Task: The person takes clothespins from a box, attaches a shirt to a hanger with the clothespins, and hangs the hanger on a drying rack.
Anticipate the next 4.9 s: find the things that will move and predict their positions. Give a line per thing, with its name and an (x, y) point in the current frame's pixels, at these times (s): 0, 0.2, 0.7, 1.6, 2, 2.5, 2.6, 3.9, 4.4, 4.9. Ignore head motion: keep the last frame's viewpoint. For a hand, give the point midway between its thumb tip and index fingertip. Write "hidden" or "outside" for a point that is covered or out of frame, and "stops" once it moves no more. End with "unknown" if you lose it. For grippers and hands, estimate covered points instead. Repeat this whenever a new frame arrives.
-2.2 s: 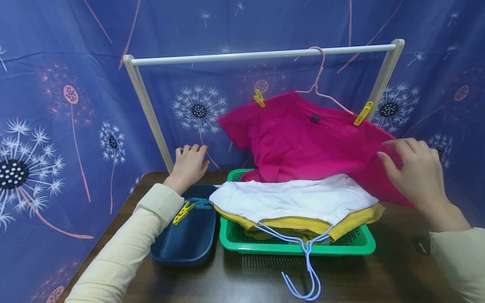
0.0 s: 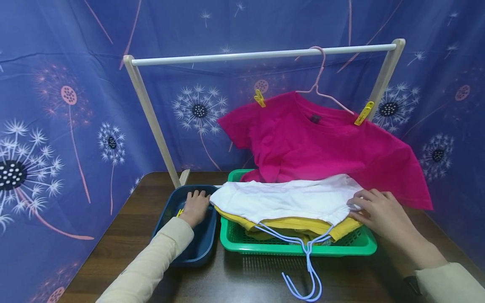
white T-shirt: (292, 200) (292, 200) (292, 201) (290, 198) (289, 195) (288, 191) stops
light blue wire hanger: (306, 242) (306, 242) (307, 242) (310, 234) (311, 220) (307, 192) (307, 186) (303, 161) stops
light blue clothespin: hidden hidden hidden hidden hidden (195, 191) (195, 190) (221, 176) (236, 180) (241, 181)
left hand: (211, 205) (212, 206) (213, 210) (209, 207) (205, 203) (202, 192) (201, 190) (224, 175) (236, 179) (242, 180)
right hand: (351, 214) (353, 215) (353, 215) (357, 212) (359, 206) (357, 196) (357, 194) (354, 185) stops

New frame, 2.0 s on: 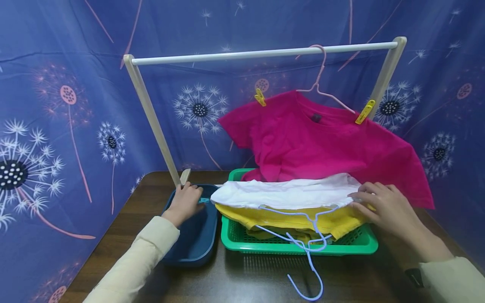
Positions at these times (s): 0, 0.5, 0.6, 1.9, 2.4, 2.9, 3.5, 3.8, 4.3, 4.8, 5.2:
light blue wire hanger: (312, 219) (307, 191) (308, 185) (304, 160) stops
light blue clothespin: hidden (195, 191) (196, 189) (222, 175) (236, 179) (242, 181) stops
left hand: (206, 202) (202, 191) (202, 189) (224, 175) (236, 178) (243, 179) (246, 182) (247, 182) (245, 181) (237, 182) (221, 185)
right hand: (360, 205) (358, 195) (358, 193) (355, 184) (355, 184) (355, 186) (356, 186) (357, 186) (363, 185) stops

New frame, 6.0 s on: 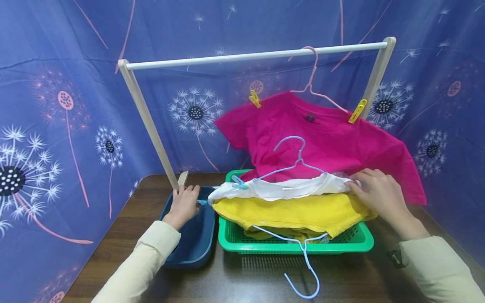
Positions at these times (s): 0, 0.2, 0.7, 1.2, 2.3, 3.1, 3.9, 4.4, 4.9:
light blue clothespin: (202, 203) (202, 203) (202, 203) (202, 203) (204, 203) (204, 206) (201, 202) (199, 194) (201, 179)
left hand: (203, 200) (202, 201) (201, 204) (199, 206) (201, 207) (204, 206) (202, 201) (205, 193) (210, 178)

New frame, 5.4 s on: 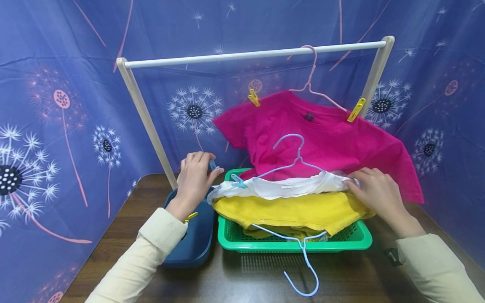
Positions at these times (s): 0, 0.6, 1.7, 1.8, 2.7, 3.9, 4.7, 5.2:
white T-shirt: (283, 187) (283, 187) (291, 186) (295, 186) (269, 186) (274, 186) stops
light blue clothespin: (213, 165) (233, 158) (280, 188) (285, 190) hidden hidden hidden hidden
left hand: (222, 165) (244, 157) (292, 190) (298, 192) (338, 181) (351, 166) (351, 170) (350, 173)

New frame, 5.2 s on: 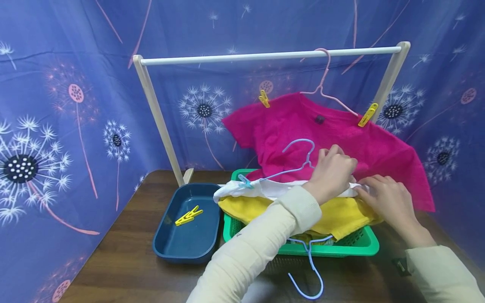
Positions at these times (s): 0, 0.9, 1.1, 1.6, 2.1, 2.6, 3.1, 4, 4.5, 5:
white T-shirt: (282, 189) (281, 187) (278, 187) (310, 187) (294, 187) (291, 188) (291, 188) (292, 183) (291, 175) (291, 166)
light blue wire hanger: (308, 162) (306, 156) (306, 156) (306, 156) (304, 154) (305, 155) (306, 157) (308, 152) (306, 129) (301, 101)
light blue clothespin: (245, 182) (245, 180) (245, 180) (246, 179) (246, 179) (246, 179) (245, 179) (244, 171) (241, 152) (239, 130)
light blue clothespin: hidden (345, 177) (343, 174) (342, 173) (341, 171) (341, 172) (342, 173) (345, 169) (348, 149) (344, 128)
left hand: (360, 177) (350, 176) (343, 182) (312, 189) (272, 173) (241, 178) (236, 190) (230, 180) (227, 162) (224, 140)
right hand: (366, 188) (365, 186) (366, 187) (365, 186) (365, 184) (365, 186) (365, 186) (366, 182) (371, 162) (369, 146)

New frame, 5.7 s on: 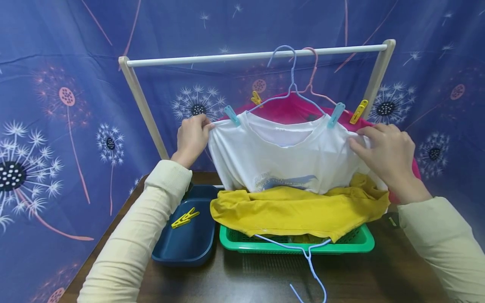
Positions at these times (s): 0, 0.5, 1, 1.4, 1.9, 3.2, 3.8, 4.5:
light blue wire hanger: (293, 85) (295, 76) (295, 71) (294, 71) (289, 76) (294, 86) stops
light blue clothespin: (232, 115) (232, 106) (232, 100) (231, 100) (229, 104) (243, 109) stops
light blue clothespin: (336, 114) (338, 107) (338, 102) (336, 102) (331, 105) (332, 114) stops
left hand: (215, 123) (214, 113) (215, 106) (214, 106) (213, 111) (213, 145) (207, 173) (202, 201)
right hand: (364, 134) (367, 128) (366, 125) (365, 125) (360, 127) (365, 142) (362, 167) (354, 208)

